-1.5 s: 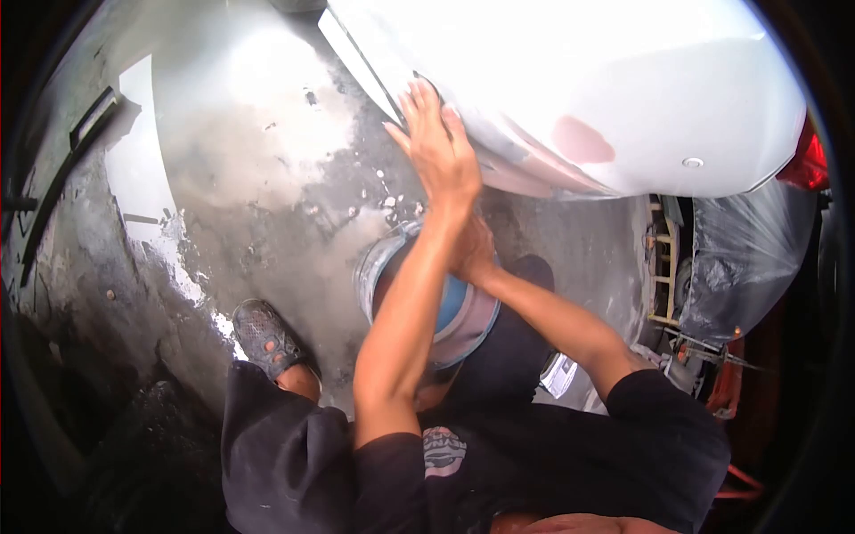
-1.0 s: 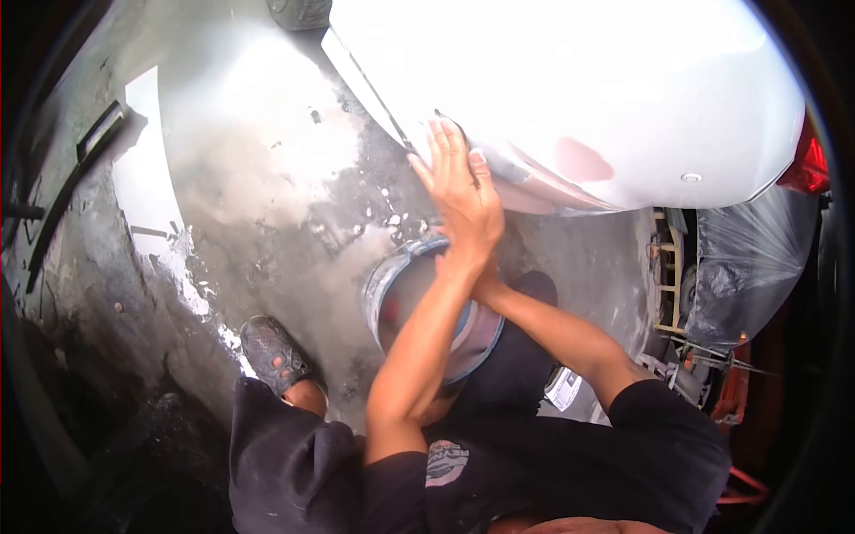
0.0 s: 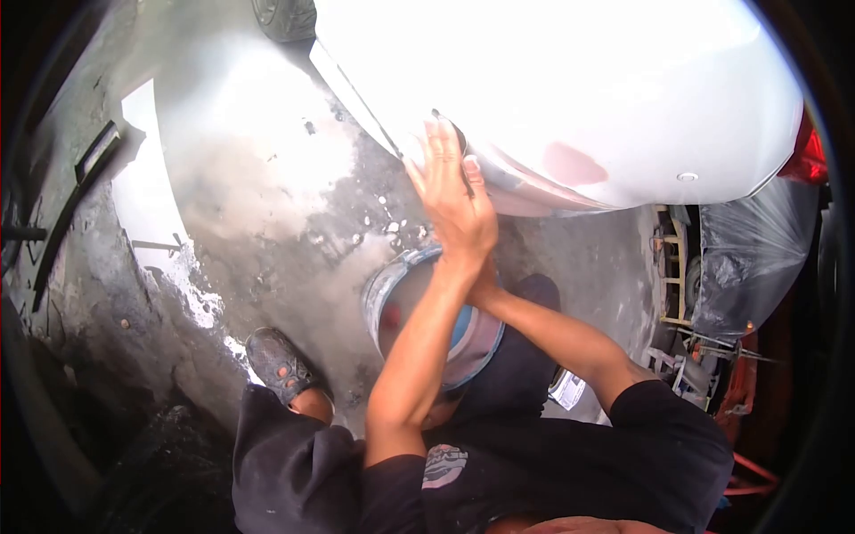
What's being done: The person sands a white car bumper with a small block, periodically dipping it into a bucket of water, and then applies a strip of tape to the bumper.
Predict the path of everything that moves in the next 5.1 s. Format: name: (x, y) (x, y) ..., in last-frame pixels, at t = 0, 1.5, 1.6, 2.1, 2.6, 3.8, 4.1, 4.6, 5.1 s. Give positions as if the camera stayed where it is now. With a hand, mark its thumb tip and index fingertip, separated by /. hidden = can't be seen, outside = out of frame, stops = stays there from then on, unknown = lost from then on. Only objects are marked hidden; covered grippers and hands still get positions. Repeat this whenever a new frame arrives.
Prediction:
small black sanding block wrapped in grey sandpaper: (450, 133) (378, 113) (360, 94) (385, 124) (354, 84) (360, 70) (367, 84) (334, 78) (327, 195)
left hand: (465, 149)/(440, 114) (392, 113)/(375, 93) (376, 91)/(360, 75) (406, 132)/(390, 114) (370, 84)/(359, 72) (378, 75)/(362, 63) (377, 86)/(361, 70) (333, 75)/(331, 64) (307, 184)/(316, 175)
right hand: (435, 263)/(444, 227) (440, 258)/(438, 229) (440, 263)/(438, 233) (440, 263)/(439, 234) (438, 263)/(438, 234) (439, 261)/(438, 233) (437, 262)/(437, 233) (440, 271)/(437, 238) (415, 295)/(412, 307)

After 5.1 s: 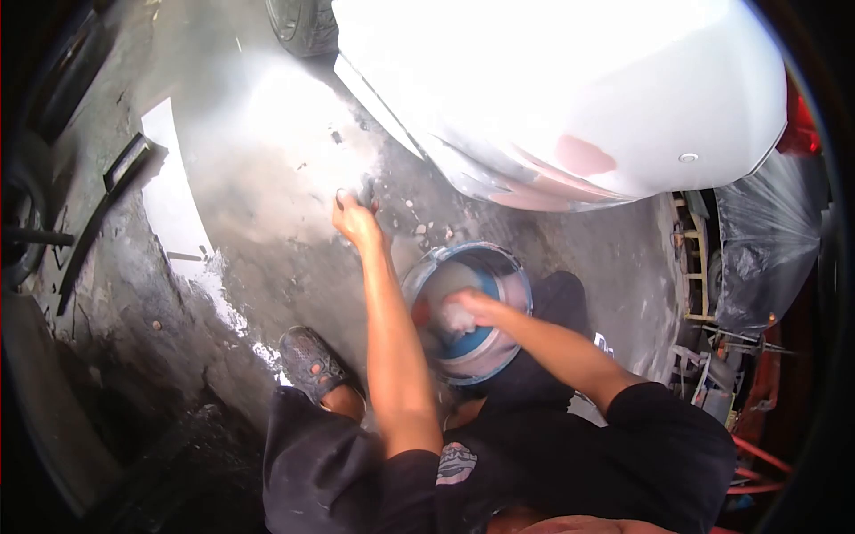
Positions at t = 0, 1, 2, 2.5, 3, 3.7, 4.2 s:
small black sanding block wrapped in grey sandpaper: (358, 198) (347, 164) (404, 121) (416, 137) (421, 140) (343, 128) (430, 163)
left hand: (339, 187)/(347, 179) (348, 164)/(338, 154) (420, 133)/(404, 113) (436, 143)/(419, 119) (438, 151)/(418, 123) (318, 126)/(325, 117) (427, 146)/(424, 154)
right hand: (444, 292)/(442, 304) (438, 232)/(421, 204) (450, 261)/(447, 243) (448, 256)/(445, 237) stops

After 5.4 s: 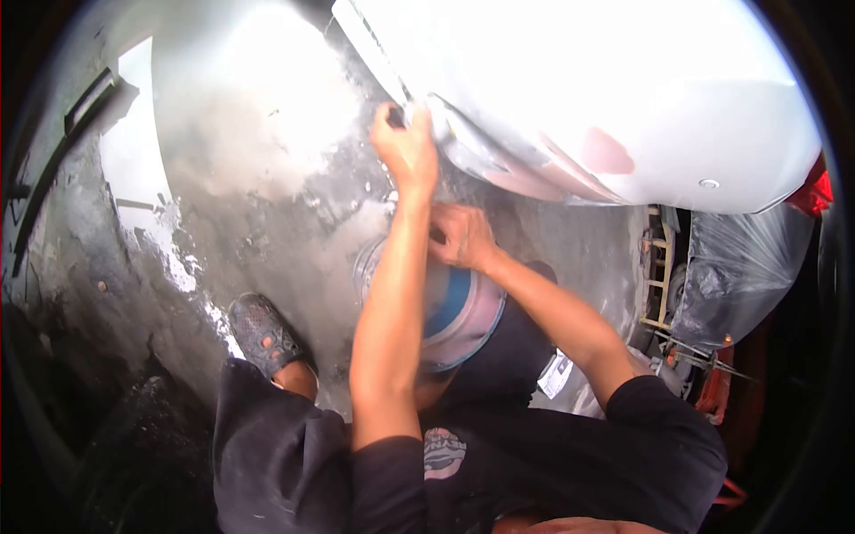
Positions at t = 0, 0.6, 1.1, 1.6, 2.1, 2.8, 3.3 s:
small black sanding block wrapped in grey sandpaper: (417, 117) (418, 116) (419, 124) (402, 163) (402, 130) (417, 117) (422, 123)
left hand: (423, 102)/(417, 114) (426, 100)/(417, 99) (416, 112)/(415, 107) (408, 155)/(405, 144) (413, 111)/(408, 116) (424, 94)/(411, 94) (423, 94)/(414, 97)
right hand: (425, 234)/(426, 215) (429, 235)/(425, 211) (428, 233)/(426, 207) (426, 193)/(429, 164) (444, 204)/(441, 181) (458, 206)/(461, 180) (443, 151)/(445, 101)

